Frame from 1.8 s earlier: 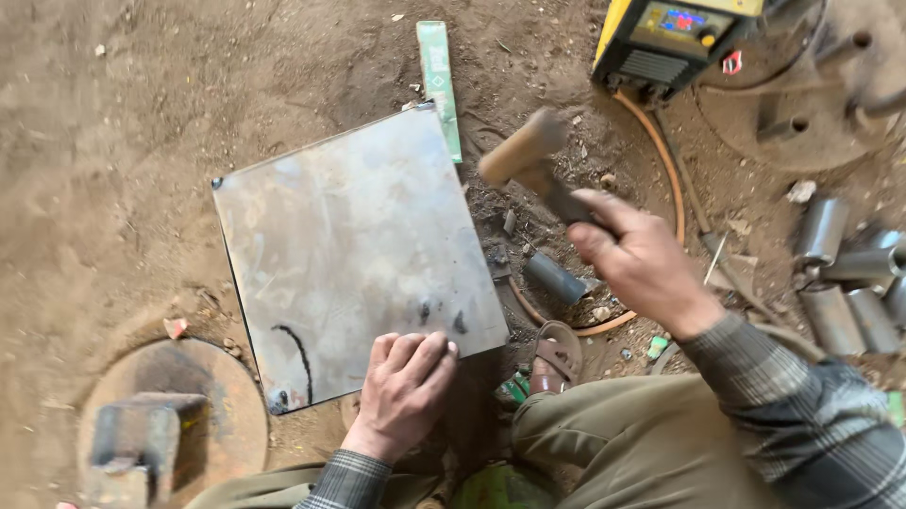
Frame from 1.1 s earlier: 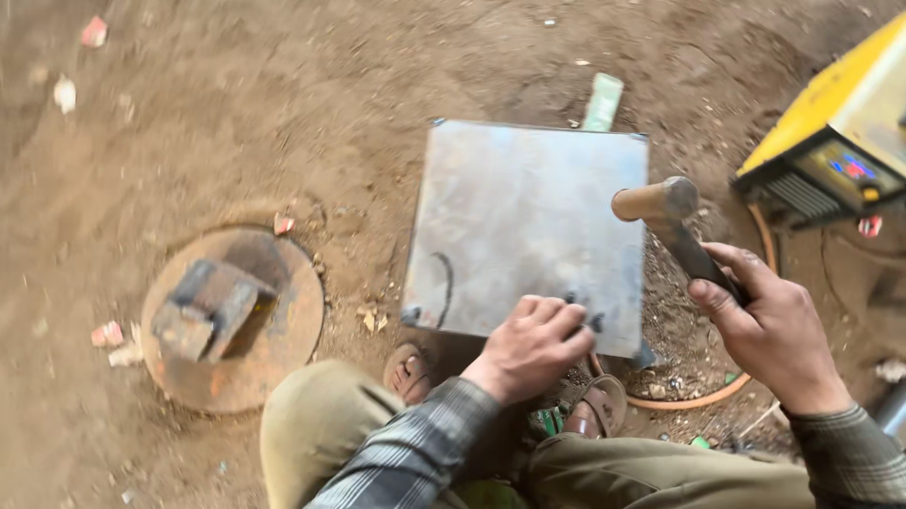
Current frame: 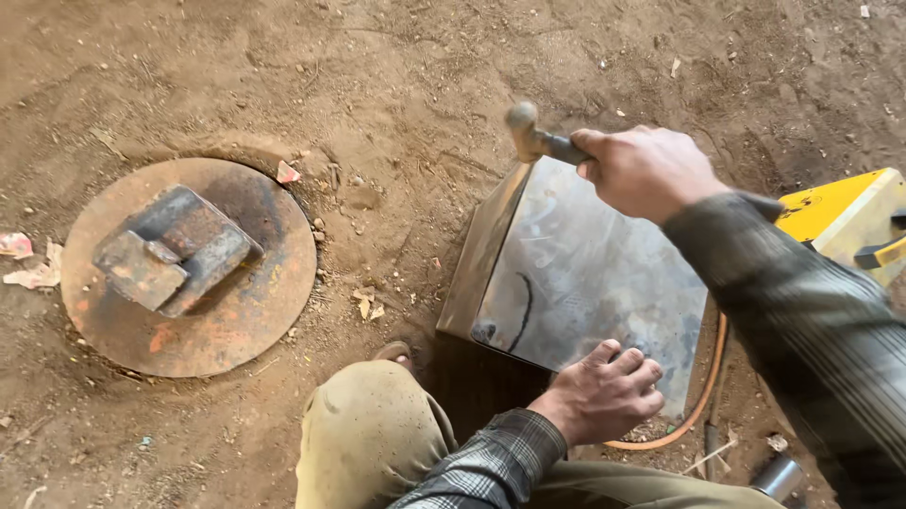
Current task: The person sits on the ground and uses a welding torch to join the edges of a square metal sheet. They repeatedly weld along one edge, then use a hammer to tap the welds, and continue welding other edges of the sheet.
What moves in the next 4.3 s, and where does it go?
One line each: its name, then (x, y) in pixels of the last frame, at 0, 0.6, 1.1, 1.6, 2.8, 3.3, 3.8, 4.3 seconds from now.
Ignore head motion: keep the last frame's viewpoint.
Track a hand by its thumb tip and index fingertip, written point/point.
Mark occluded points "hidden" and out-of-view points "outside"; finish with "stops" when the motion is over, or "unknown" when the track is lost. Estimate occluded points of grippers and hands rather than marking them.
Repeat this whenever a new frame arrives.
metal hammer: (569, 148) (593, 89) (595, 118) (651, 197) (677, 257) stops
welding electrode holder with rod: hidden hidden hidden hidden outside (719, 491) (725, 336) (687, 301)
right hand: (575, 150)/(570, 132) (604, 110)/(606, 91) (606, 123)/(611, 107) (643, 196)/(673, 175) outside outside (720, 399)/(758, 342) (685, 353)/(723, 295)

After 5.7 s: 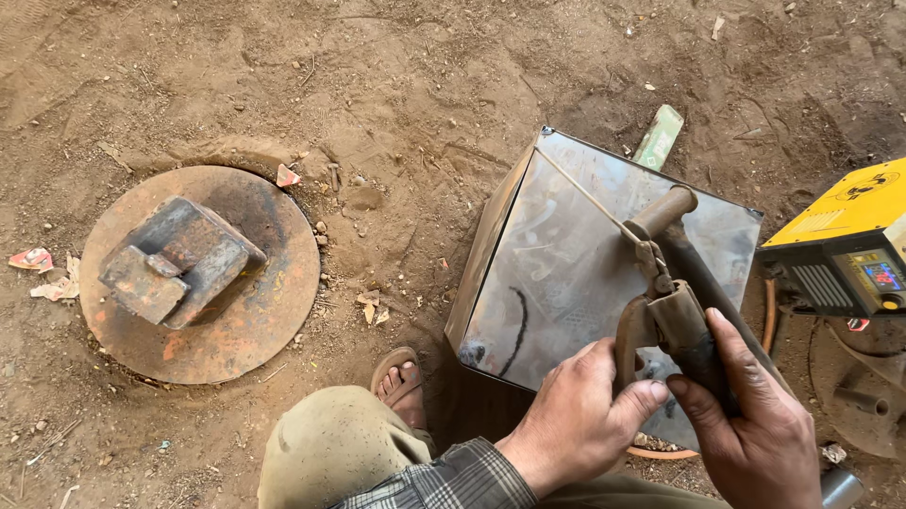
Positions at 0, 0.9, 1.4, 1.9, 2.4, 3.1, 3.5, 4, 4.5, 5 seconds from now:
metal hammer: (685, 262) (685, 262) (685, 262) (685, 262) (685, 262) (685, 262) (655, 279) (644, 191) (492, 123) (483, 171)
welding electrode holder with rod: (677, 320) (694, 325) (705, 319) (697, 317) (692, 314) (737, 366) (658, 446) (637, 450) (603, 421) (612, 421)
left hand: (661, 387)/(637, 366) (685, 394)/(656, 398) (685, 379)/(669, 381) (676, 369)/(652, 369) (671, 367)/(652, 369) (754, 452)/(736, 395) outside/(653, 450) outside/(629, 452) (587, 489)/(609, 449) (597, 477)/(606, 449)
right hand: (678, 380)/(719, 313) (711, 396)/(742, 319) (710, 383)/(749, 316) (697, 378)/(734, 313) (691, 377)/(730, 313) (739, 425)/(782, 359) (664, 322)/(693, 288) (666, 230)/(678, 207) (526, 150)/(544, 127) (535, 179)/(554, 167)

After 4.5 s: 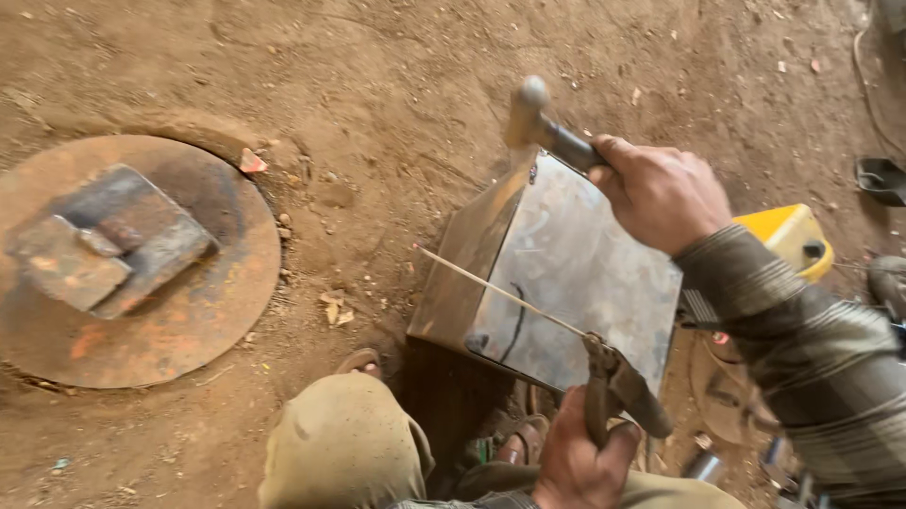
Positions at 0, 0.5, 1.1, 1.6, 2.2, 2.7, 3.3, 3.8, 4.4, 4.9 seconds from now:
metal hammer: (573, 148) (558, 184) (565, 183) (659, 300) (692, 278) (692, 278) (692, 278) (692, 278) (652, 261) (574, 164)
welding electrode holder with rod: (623, 385) (625, 386) (626, 386) (637, 350) (657, 327) (679, 330) (665, 329) (690, 347) (653, 390) (647, 383)
left hand: (629, 428)/(635, 402) (631, 422)/(627, 404) (628, 421)/(632, 407) (646, 385)/(642, 369) (675, 358)/(646, 335) (683, 361)/(658, 337) (661, 351)/(643, 343) (689, 376)/(674, 340) (663, 424)/(650, 380) (656, 421)/(639, 393)
right hand: (587, 172)/(595, 157) (582, 196)/(591, 188) (588, 210)/(587, 179) (675, 325)/(677, 303) (651, 384)/(678, 338) (663, 384)/(680, 341) (656, 387)/(676, 335) (671, 394)/(693, 350) (633, 275)/(646, 257) (577, 169)/(579, 161)

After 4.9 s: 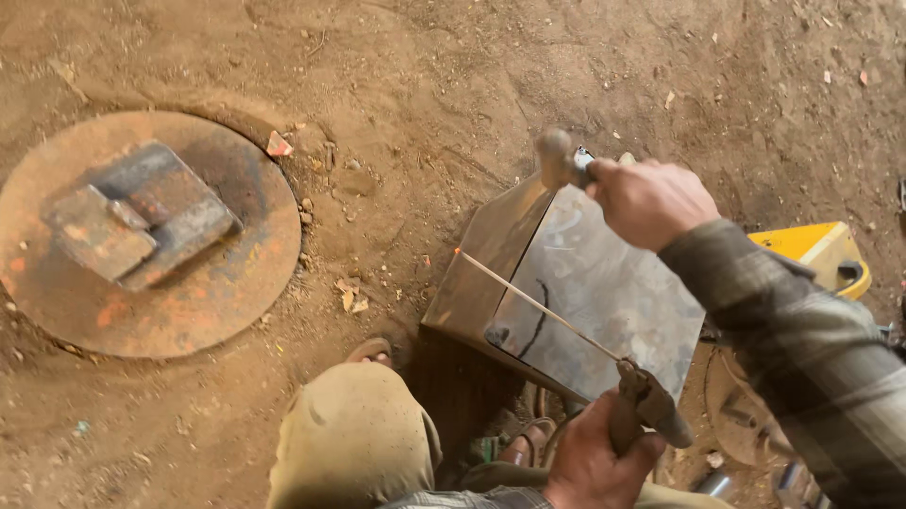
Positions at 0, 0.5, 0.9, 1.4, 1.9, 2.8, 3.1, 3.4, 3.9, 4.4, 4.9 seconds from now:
metal hammer: (583, 170) (569, 180) (612, 223) (674, 313) (674, 313) (674, 313) (673, 321) (661, 307) (656, 297) (580, 188) (580, 204)
welding electrode holder with rod: (648, 402) (640, 403) (635, 393) (665, 363) (659, 367) (678, 388) (657, 421) (657, 393) (647, 425) (646, 415) (640, 411)
left hand: (654, 442)/(639, 411) (646, 439)/(628, 418) (645, 430)/(629, 414) (676, 397)/(671, 384) (671, 396)/(662, 388) (686, 421)/(678, 390) (668, 453)/(661, 417) (661, 424)/(654, 395) (656, 458)/(643, 421) (653, 448)/(644, 423) (648, 444)/(635, 416)
right hand: (589, 174)/(592, 166) (580, 199)/(579, 191) (616, 245)/(623, 223) (667, 417)/(672, 369) (654, 411)/(672, 372) (674, 421)/(677, 378) (658, 347)/(678, 315) (657, 343)/(667, 316) (652, 316)/(668, 295) (586, 200)/(594, 187) (588, 221)/(597, 208)

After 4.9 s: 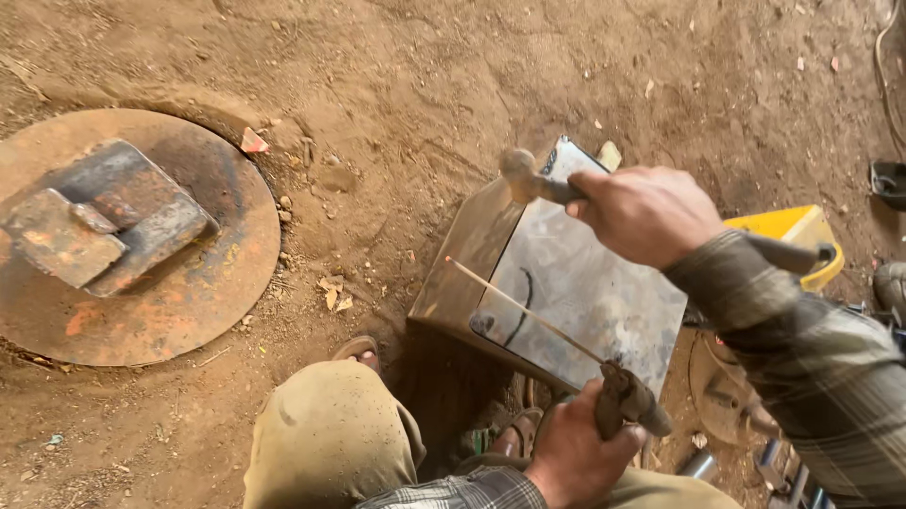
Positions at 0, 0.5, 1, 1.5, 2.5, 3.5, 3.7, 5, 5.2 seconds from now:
metal hammer: (563, 191) (565, 188) (642, 304) (642, 304) (642, 304) (646, 255) (612, 181) (567, 219) (582, 229)
welding electrode holder with rod: (630, 399) (626, 398) (630, 364) (642, 369) (638, 363) (648, 406) (650, 404) (639, 399) (638, 398)
left hand: (638, 431)/(625, 404) (632, 430)/(617, 402) (648, 394)/(634, 380) (662, 397)/(655, 385) (662, 391)/(651, 381) (666, 438)/(657, 403) (666, 436)/(662, 410) (650, 431)/(641, 414) (650, 428)/(632, 411)
right hand: (572, 208)/(580, 194) (574, 213)/(577, 188) (656, 349)/(656, 317) (636, 402)/(648, 358) (635, 403)/(635, 371) (655, 275)/(662, 259) (639, 223)/(634, 206) (599, 232)/(602, 229) (607, 243)/(607, 221)

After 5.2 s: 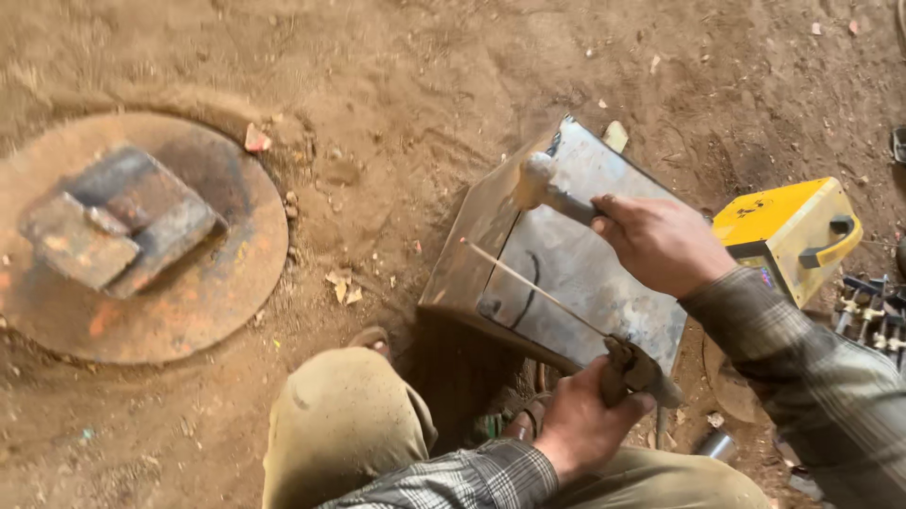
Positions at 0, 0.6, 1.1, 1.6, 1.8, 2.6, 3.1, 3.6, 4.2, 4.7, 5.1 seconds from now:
metal hammer: (573, 206) (664, 282) (664, 282) (664, 282) (664, 282) (628, 177) (568, 180) (546, 197) (640, 265) (644, 283) (644, 283)
welding electrode holder with rod: (637, 370) (648, 337) (638, 347) (641, 342) (661, 352) (651, 366) (647, 363) (638, 355) (644, 355) (653, 352) (638, 351)
left hand: (648, 399)/(632, 384) (670, 368)/(655, 357) (661, 371)/(652, 370) (665, 369)/(655, 356) (685, 383)/(668, 351) (666, 389)/(661, 374) (663, 387)/(652, 372) (658, 387)/(643, 372) (660, 378)/(624, 344) (673, 378)/(668, 366) (662, 375)/(656, 365)
right hand: (600, 219)/(599, 198) (660, 367)/(662, 325) (638, 386)/(645, 341) (640, 387)/(634, 366) (677, 373)/(671, 336) (642, 209)/(635, 185) (589, 196)/(585, 178) (568, 212)/(565, 187) (654, 284)/(661, 259) (655, 390)/(653, 354) (645, 388)/(644, 350)

